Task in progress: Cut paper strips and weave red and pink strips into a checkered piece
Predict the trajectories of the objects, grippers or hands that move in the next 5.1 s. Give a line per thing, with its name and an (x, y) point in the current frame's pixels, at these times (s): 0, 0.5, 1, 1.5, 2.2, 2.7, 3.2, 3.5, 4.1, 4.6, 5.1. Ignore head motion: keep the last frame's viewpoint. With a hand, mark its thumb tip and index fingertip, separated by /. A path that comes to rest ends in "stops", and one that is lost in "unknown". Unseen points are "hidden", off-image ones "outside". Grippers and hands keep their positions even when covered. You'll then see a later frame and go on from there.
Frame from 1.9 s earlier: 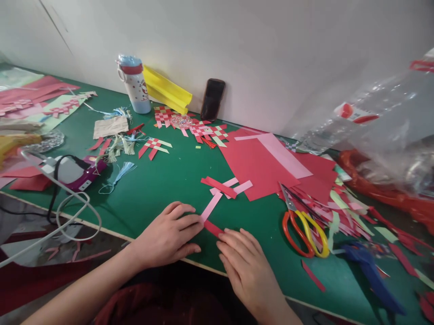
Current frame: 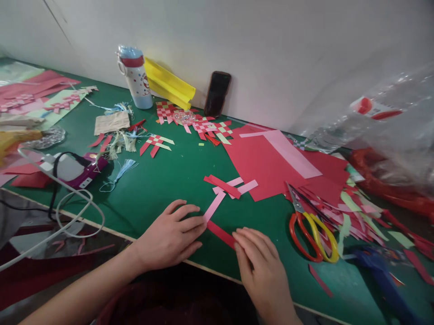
folded red paper strip: (221, 234) (213, 225) (211, 225) (209, 227) (209, 229) (210, 230) (221, 237) stops
folded red paper strip: (226, 186) (226, 186) (226, 186) (226, 186) (226, 186) (226, 186) (226, 186) (226, 186) (221, 183) (243, 180) (241, 221)
left hand: (201, 242)/(210, 227) (197, 235)/(203, 225) (199, 236)/(206, 220) (198, 230)/(204, 217) (199, 225)/(205, 217) (200, 255)/(206, 228) (197, 261)/(206, 229) (195, 277)/(207, 230) (195, 271)/(209, 230) (195, 267)/(209, 228) (195, 271)/(208, 229)
right hand: (236, 246)/(229, 235) (212, 239)/(207, 224) (213, 239)/(208, 224) (218, 230)/(210, 222) (217, 236)/(209, 226) (218, 235)/(209, 227) (249, 261)/(232, 249) (253, 262)/(244, 250) (223, 189)/(223, 179) (239, 183)/(234, 185) (248, 231)/(242, 228)

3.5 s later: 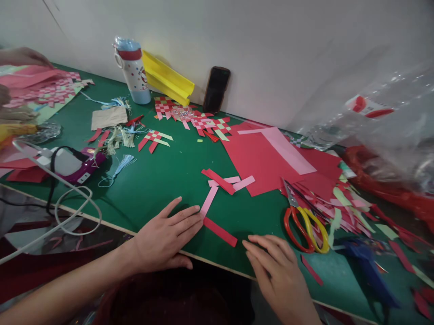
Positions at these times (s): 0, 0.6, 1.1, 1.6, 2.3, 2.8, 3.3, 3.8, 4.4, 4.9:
folded pink paper strip: (243, 183) (243, 183) (243, 183) (243, 183) (243, 183) (243, 183) (237, 189) (251, 213) (247, 234) (242, 235)
folded red paper strip: (221, 181) (220, 179) (241, 176) (238, 215) (254, 219) (237, 155) (227, 166) stops
left hand: (193, 268)/(206, 224) (194, 263)/(207, 223) stops
right hand: (250, 253)/(241, 242) (221, 185)/(221, 174) (237, 178)/(232, 180) (245, 224)/(239, 221) (255, 224)/(245, 213) (227, 158)/(229, 151) (250, 185)/(241, 180) (261, 216)/(261, 220) (250, 248)/(245, 248) (249, 254)/(244, 249)

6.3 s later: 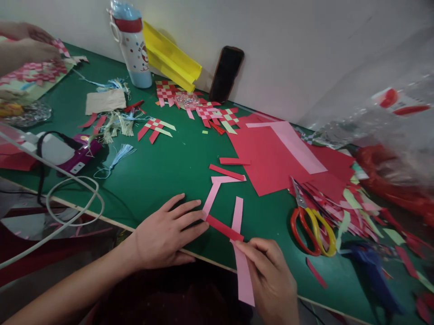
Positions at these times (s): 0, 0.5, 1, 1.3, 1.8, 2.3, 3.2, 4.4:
folded pink paper strip: (212, 198) (212, 198) (211, 198) (212, 197) (211, 198) (211, 197) (212, 198) (212, 216)
folded red paper strip: (224, 228) (225, 229) (225, 230) (225, 229) (224, 229) (224, 229) (225, 230) (212, 240)
folded pink paper strip: (237, 242) (239, 241) (248, 246) (254, 243) (248, 242) (246, 244) (262, 221) (276, 209)
left hand: (197, 261)/(209, 226) (196, 261)/(210, 227) (195, 261)/(209, 228) (195, 261)/(209, 229) (196, 260)/(210, 229) (196, 260)/(210, 229) (197, 263)/(211, 221) (198, 237)/(209, 230)
right hand: (246, 250)/(235, 244) (252, 251)/(239, 244) (259, 262)/(251, 253) (265, 258)/(254, 250) (261, 259)/(248, 251) (260, 260)/(247, 251) (270, 229)/(262, 220) (227, 241)/(219, 237)

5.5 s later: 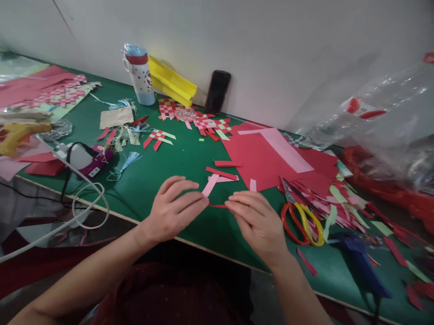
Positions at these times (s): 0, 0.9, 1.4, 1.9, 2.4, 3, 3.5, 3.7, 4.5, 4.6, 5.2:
folded pink paper strip: (210, 186) (203, 199) stops
folded red paper strip: (218, 206) (214, 220) (214, 205) (213, 204) (216, 219) (222, 223) (219, 226) (217, 225) (214, 222) (212, 219) (212, 215)
folded pink paper strip: (253, 186) (253, 186) (249, 193) (233, 213) (209, 225) (207, 227) (207, 228) (206, 228) (206, 228) (206, 227) (211, 229)
left hand: (199, 203)/(210, 204) (201, 219)/(202, 221) (199, 215)/(201, 220) (198, 215)/(200, 218) (197, 216)/(201, 218) (201, 221)/(204, 218) (202, 221)/(205, 216) (202, 221)/(205, 217) (204, 222)/(204, 217) (202, 219)/(203, 217) (207, 225)/(203, 219)
right hand: (234, 207)/(222, 205) (235, 224)/(227, 220) (250, 204)/(252, 194) (235, 225)/(230, 225) (215, 231)/(204, 229) (222, 239)/(217, 231) (235, 242)/(227, 229) (235, 236)/(237, 223) (226, 221)/(223, 222) (226, 220)/(222, 218) (222, 230)/(211, 210)

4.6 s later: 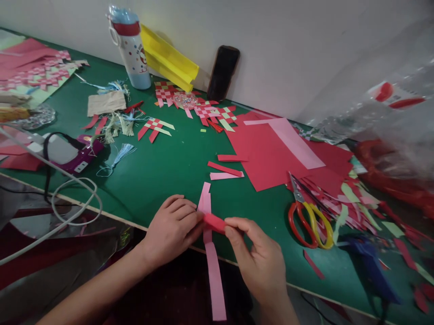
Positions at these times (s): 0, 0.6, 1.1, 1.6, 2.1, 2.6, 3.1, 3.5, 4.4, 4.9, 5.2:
folded red paper strip: (215, 223) (214, 218) (208, 217) (206, 210) (219, 224) (223, 227) (214, 227) (212, 226) (211, 225) (218, 228) (217, 228)
folded pink paper strip: (209, 242) (215, 247) (215, 231) (214, 207) (214, 200) stops
left hand: (203, 222)/(205, 219) (208, 229)/(204, 221) (201, 220)/(201, 224) (201, 222)/(201, 222) (204, 225)/(203, 223) (204, 225)/(204, 221) (204, 224)/(205, 221) (203, 225)/(205, 221) (195, 220)/(205, 217) (204, 224)/(208, 220) (204, 224)/(208, 223)
right hand: (232, 227)/(226, 223) (225, 235)/(214, 214) (217, 243)/(213, 234) (216, 219)/(213, 227) (220, 221)/(211, 216) (243, 221)/(228, 208) (228, 230)/(224, 232) (223, 223)/(216, 212) (218, 224)/(213, 218) (220, 226)/(216, 220) (220, 229)/(216, 220)

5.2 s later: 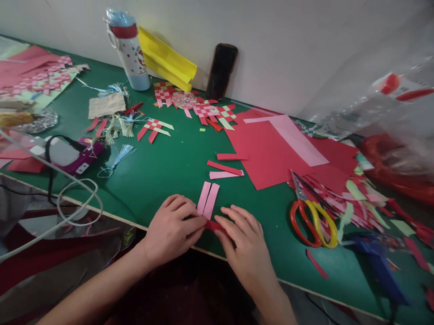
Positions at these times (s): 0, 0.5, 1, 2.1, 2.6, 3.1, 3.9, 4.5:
folded pink paper strip: (203, 198) (210, 211) (211, 211) (211, 207) (210, 205) (202, 198) (196, 194) (197, 191)
folded red paper strip: (216, 227) (211, 243) (217, 231) (211, 214) (221, 232) (208, 240) (216, 225) (214, 223)
folded pink paper strip: (212, 200) (217, 216) (218, 214) (219, 209) (220, 205) (212, 206) (205, 196) (205, 195)
left hand: (203, 224)/(207, 222) (202, 243)/(207, 238) (206, 238)/(205, 235) (201, 226)/(204, 228) (201, 224)/(204, 226) (191, 219)/(198, 219) (198, 218)/(200, 218) (198, 218)/(198, 211)
right hand: (220, 228)/(215, 219) (224, 260)/(216, 248) (235, 229)/(222, 222) (211, 224)/(207, 226) (211, 225)/(206, 226) (229, 213)/(223, 205) (239, 173)/(234, 167) (237, 172)/(235, 167)

